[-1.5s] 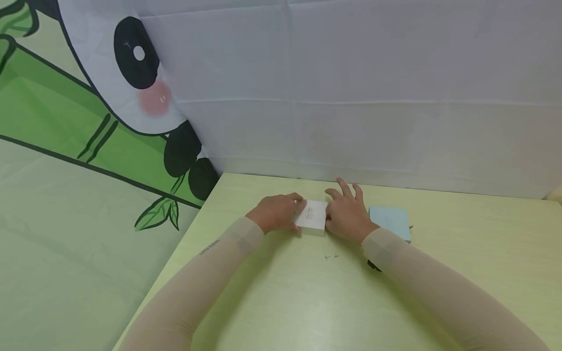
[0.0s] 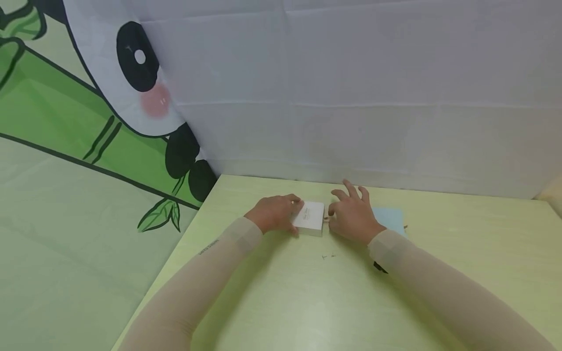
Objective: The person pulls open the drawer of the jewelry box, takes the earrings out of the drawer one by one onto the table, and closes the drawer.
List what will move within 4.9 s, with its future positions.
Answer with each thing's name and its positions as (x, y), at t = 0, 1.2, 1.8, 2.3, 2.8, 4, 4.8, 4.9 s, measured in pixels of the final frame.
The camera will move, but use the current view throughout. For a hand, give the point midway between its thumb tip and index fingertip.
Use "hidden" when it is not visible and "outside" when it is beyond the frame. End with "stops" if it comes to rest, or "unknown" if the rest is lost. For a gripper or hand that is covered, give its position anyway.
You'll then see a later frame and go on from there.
left hand: (294, 217) (296, 216) (307, 213) (337, 212) (361, 216) (366, 223) stops
right hand: (322, 218) (365, 216) (390, 213) (401, 218) (400, 219) stops

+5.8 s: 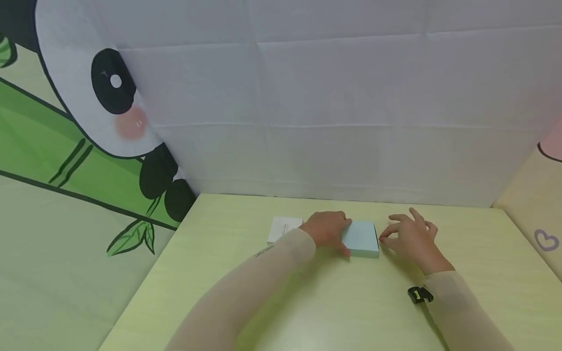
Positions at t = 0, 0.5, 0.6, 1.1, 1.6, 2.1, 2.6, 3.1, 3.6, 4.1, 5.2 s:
right hand: (373, 241) (375, 241) (375, 242) (376, 241) (377, 241) (378, 241) (379, 242) (381, 242) stops

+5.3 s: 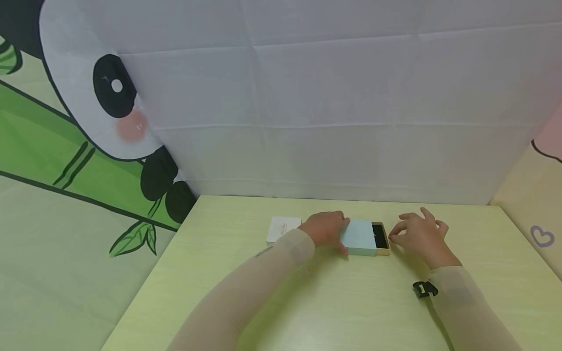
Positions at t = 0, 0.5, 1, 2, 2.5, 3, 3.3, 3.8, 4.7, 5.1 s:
tan drawer of the light blue jewelry box: (380, 237) (381, 237) (382, 237) (384, 227) (383, 223) (384, 224) (384, 228) (382, 248) (382, 244) (382, 230)
right hand: (383, 239) (385, 239) (385, 239) (388, 229) (388, 226) (388, 225) (389, 230) (387, 250) (388, 246) (389, 232)

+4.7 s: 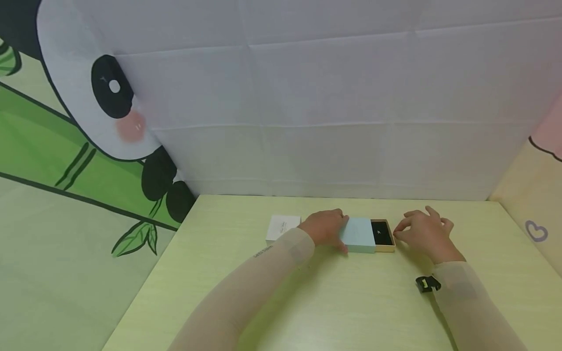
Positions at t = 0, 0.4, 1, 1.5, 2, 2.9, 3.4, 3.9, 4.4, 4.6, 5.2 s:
tan drawer of the light blue jewelry box: (382, 234) (382, 220) (386, 216) (386, 216) (387, 228) (387, 238) (387, 238) (388, 230) (388, 216) (388, 216) (388, 222)
left hand: (339, 233) (341, 223) (346, 219) (344, 219) (342, 230) (340, 237) (340, 237) (342, 231) (344, 220) stops
right hand: (388, 236) (388, 222) (393, 216) (393, 216) (396, 229) (397, 239) (397, 239) (398, 232) (396, 216) (397, 216) (397, 222)

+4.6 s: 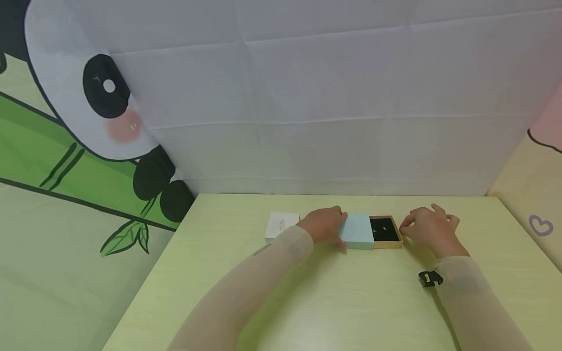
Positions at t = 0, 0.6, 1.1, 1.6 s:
tan drawer of the light blue jewelry box: (385, 230) (384, 236) (384, 241) (383, 252)
left hand: (338, 230) (337, 235) (335, 239) (332, 248)
right hand: (394, 231) (394, 237) (394, 242) (394, 255)

